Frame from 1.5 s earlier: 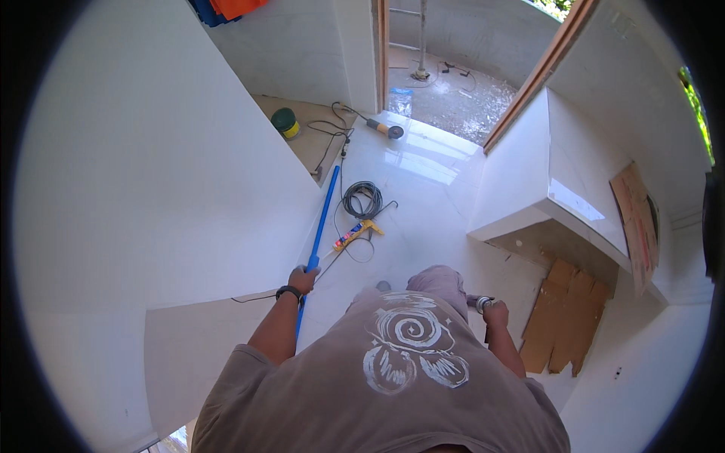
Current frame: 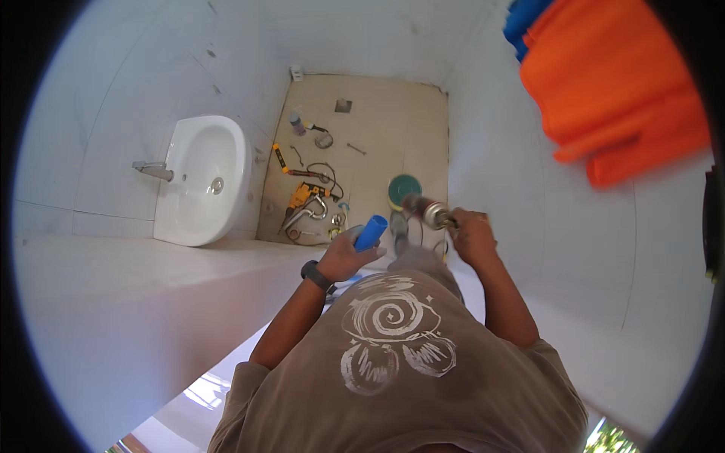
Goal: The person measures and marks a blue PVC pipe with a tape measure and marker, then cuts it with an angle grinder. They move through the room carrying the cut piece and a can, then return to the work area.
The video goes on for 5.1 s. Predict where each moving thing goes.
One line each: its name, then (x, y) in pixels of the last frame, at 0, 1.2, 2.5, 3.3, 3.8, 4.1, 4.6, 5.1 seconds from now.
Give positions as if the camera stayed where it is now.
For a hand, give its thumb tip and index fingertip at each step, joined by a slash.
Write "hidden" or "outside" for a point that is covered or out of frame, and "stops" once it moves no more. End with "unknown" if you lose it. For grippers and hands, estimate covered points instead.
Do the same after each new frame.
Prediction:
short blue PVC pipe piece: (369, 234) (304, 121) (287, 142) (305, 164) (308, 168) (312, 168) (310, 160) (311, 150)
gas can with brass torch head: (433, 213) (282, 122) (288, 134) (306, 154) (308, 160) (310, 159) (304, 156) (302, 152)
left hand: (383, 255)/(375, 243) (309, 127)/(300, 131) (301, 132)/(295, 143) (318, 152)/(312, 165) (320, 155)/(316, 169) (324, 155)/(318, 169) (320, 149)/(315, 163) (321, 144)/(314, 154)
right hand: (449, 228)/(451, 222) (345, 80)/(343, 76) (341, 108)/(337, 107) (343, 120)/(339, 122) (351, 118)/(346, 121) (354, 118)/(350, 121) (376, 103)/(373, 108) (400, 87)/(396, 88)

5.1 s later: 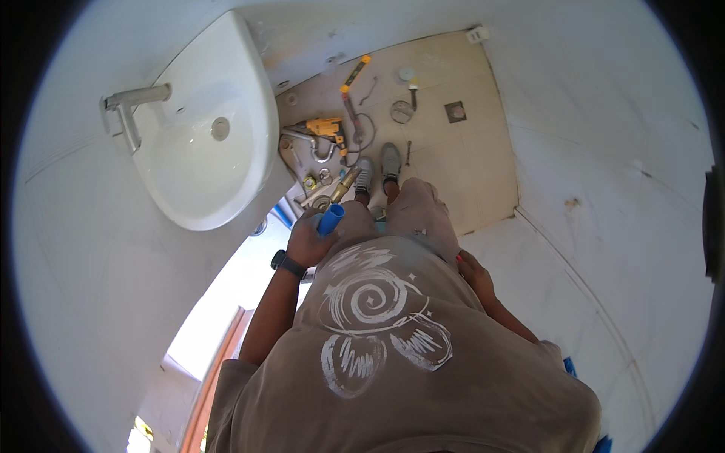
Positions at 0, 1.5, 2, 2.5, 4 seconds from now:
short blue PVC pipe piece: (330, 220) (414, 180) (397, 144) (401, 144) (392, 186)
gas can with brass torch head: (324, 207) (414, 177) (403, 137) (401, 139) (390, 158)
red lighter: (459, 260) (434, 231) (427, 151) (425, 148) (422, 159)
left hand: (340, 234)/(329, 222) (419, 193)/(408, 189) (406, 153)/(399, 149) (405, 152)/(396, 150) (295, 218)/(289, 218)
right hand: (458, 270)/(457, 262) (433, 239)/(429, 238) (425, 153)/(428, 153) (422, 155)/(426, 152) (382, 145)/(380, 135)

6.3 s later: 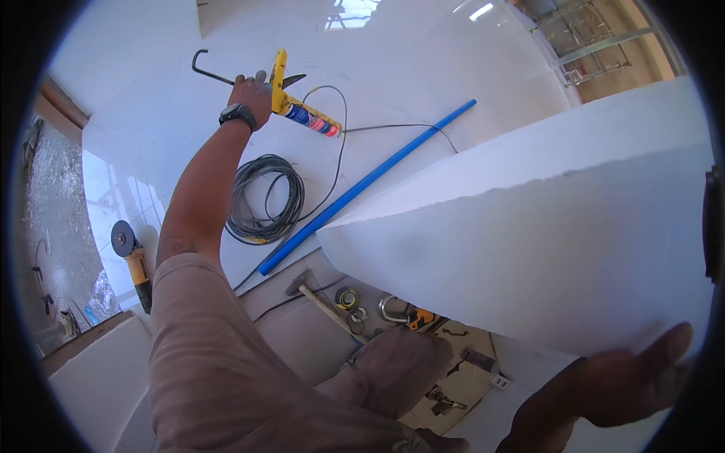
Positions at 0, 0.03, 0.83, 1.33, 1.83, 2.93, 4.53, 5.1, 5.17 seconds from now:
short blue PVC pipe piece: (347, 409) (347, 409) (347, 409) (347, 409) (347, 409) (363, 372) (344, 348) stops
gas can with brass torch head: (442, 404) (442, 404) (442, 404) (442, 404) (442, 404) (442, 404) (442, 404) (415, 377) (413, 377)
yellow caulking gun with sealant tube: (288, 105) (284, 101) hidden hidden outside (486, 407) (482, 399) (484, 409) (484, 409)
left hand: (262, 107)/(261, 99) (256, 96)/(256, 90) (90, 296)/(131, 237) unknown

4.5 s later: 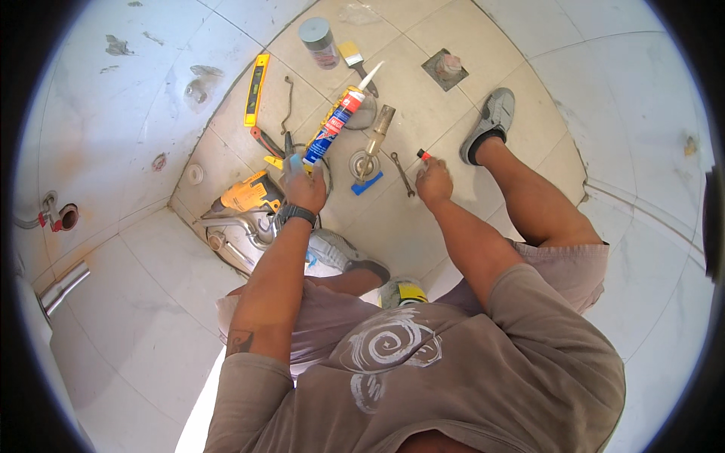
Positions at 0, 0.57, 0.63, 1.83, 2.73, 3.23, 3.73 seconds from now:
gas can with brass torch head: (364, 164) (358, 172) (358, 175) (326, 200) (330, 251) (328, 246) (292, 195)
red lighter: (425, 156) (423, 163) (423, 167) (385, 233) (411, 117) (380, 99) hidden
yellow caulking gun with sealant tube: (322, 140) (345, 137) stops
left hand: (318, 165)/(301, 156) (363, 205)/(347, 194) (362, 207)/(345, 195) (340, 198)/(302, 148) (355, 256)/(337, 196) (350, 252)/(335, 198) (313, 197)/(293, 167)
right hand: (422, 171)/(428, 164) (420, 171)/(422, 166) (419, 172)/(422, 168) (346, 214)/(357, 204) (396, 86)/(378, 95) (390, 64)/(361, 88) (418, 201)/(422, 187)

